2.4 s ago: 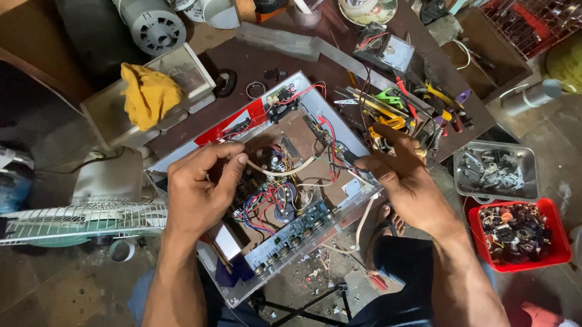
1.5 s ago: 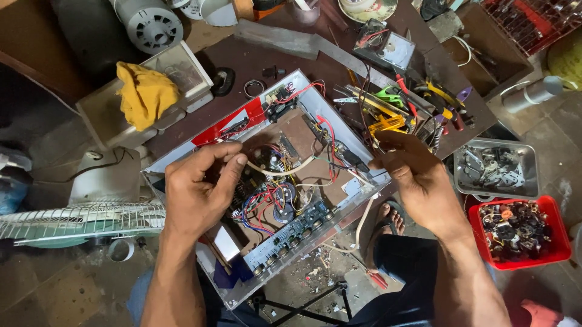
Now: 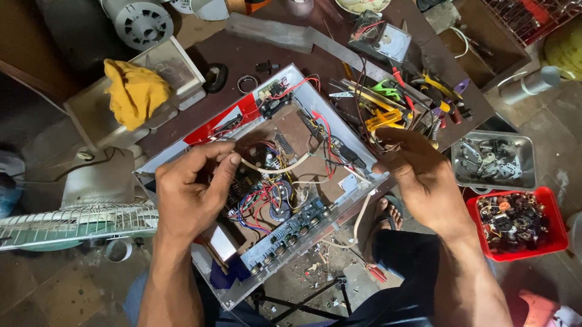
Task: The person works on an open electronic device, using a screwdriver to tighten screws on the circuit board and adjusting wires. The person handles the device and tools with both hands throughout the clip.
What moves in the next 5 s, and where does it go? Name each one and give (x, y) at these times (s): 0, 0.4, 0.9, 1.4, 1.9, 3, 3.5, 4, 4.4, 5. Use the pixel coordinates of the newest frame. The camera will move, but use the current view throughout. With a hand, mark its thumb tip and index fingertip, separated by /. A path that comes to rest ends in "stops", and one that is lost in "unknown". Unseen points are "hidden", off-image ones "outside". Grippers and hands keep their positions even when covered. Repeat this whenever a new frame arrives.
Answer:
right hand: (397, 158)/(375, 171) (395, 157)/(376, 176) (387, 159)/(366, 152) (381, 156)/(363, 150) (376, 160)/(361, 170) (381, 159)/(363, 139) (393, 161)/(370, 137) stops

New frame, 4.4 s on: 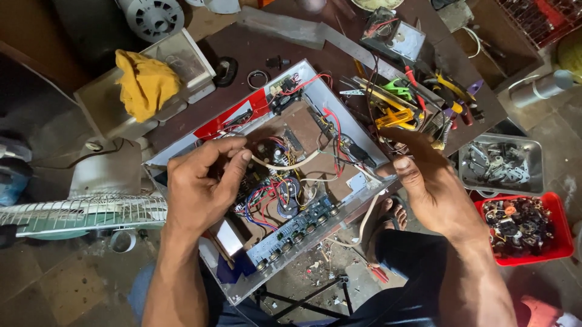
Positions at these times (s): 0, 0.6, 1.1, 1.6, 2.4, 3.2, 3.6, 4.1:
right hand: (404, 161)/(384, 134) (405, 161)/(384, 134) (404, 160)/(381, 137) (404, 161)/(371, 158) (399, 163)/(378, 145) (402, 161)/(374, 168) (406, 163)/(376, 166) (417, 170)/(382, 171)

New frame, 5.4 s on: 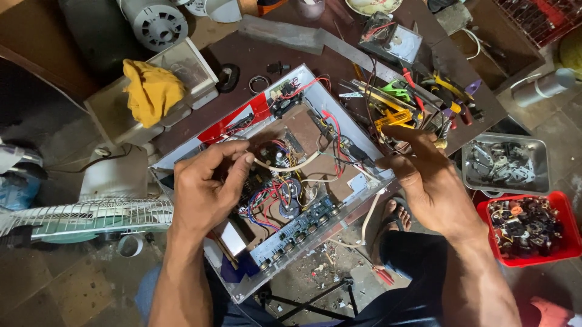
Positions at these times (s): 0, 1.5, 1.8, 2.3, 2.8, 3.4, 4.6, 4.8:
left hand: (248, 157)/(247, 144) (249, 158)/(247, 145) (248, 156)/(246, 145) (204, 142)/(194, 136) stops

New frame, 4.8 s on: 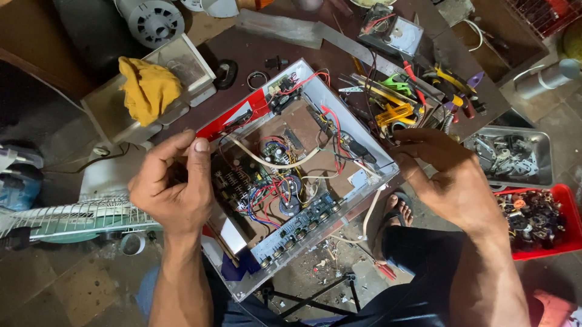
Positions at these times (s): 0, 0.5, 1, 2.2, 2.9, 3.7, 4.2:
left hand: (200, 142)/(186, 134) (198, 141)/(186, 136) (198, 141)/(185, 134) (199, 143)/(188, 137) (201, 144)/(189, 136) (201, 143)/(190, 136) (226, 148)/(223, 143)
right hand: (400, 158)/(387, 145) (406, 157)/(391, 148) (407, 159)/(395, 151) (411, 167)/(387, 127) (398, 172)/(371, 176) (399, 175)/(369, 174) (402, 149)/(398, 153)

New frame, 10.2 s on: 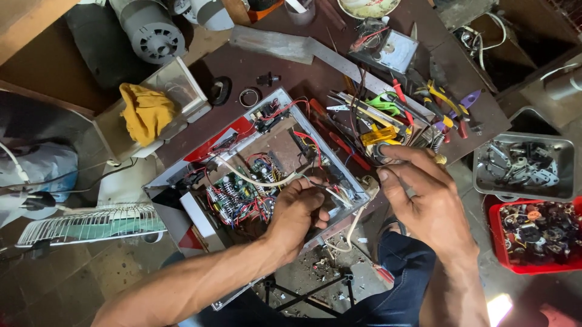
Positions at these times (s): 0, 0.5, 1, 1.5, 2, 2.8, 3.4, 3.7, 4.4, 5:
left hand: (320, 199)/(323, 186) (318, 198)/(315, 186) (317, 198)/(317, 186) (314, 205)/(317, 192) (142, 151)/(137, 135) (171, 150)/(164, 150) stops
right hand: (383, 175)/(384, 179) (384, 175)/(383, 179) (382, 175)/(383, 177) (383, 174)/(384, 178) (378, 175)/(377, 181) (355, 183)/(354, 178) (354, 186)/(353, 179) (355, 187)/(354, 180) (358, 199)/(341, 190) (353, 201)/(339, 193)

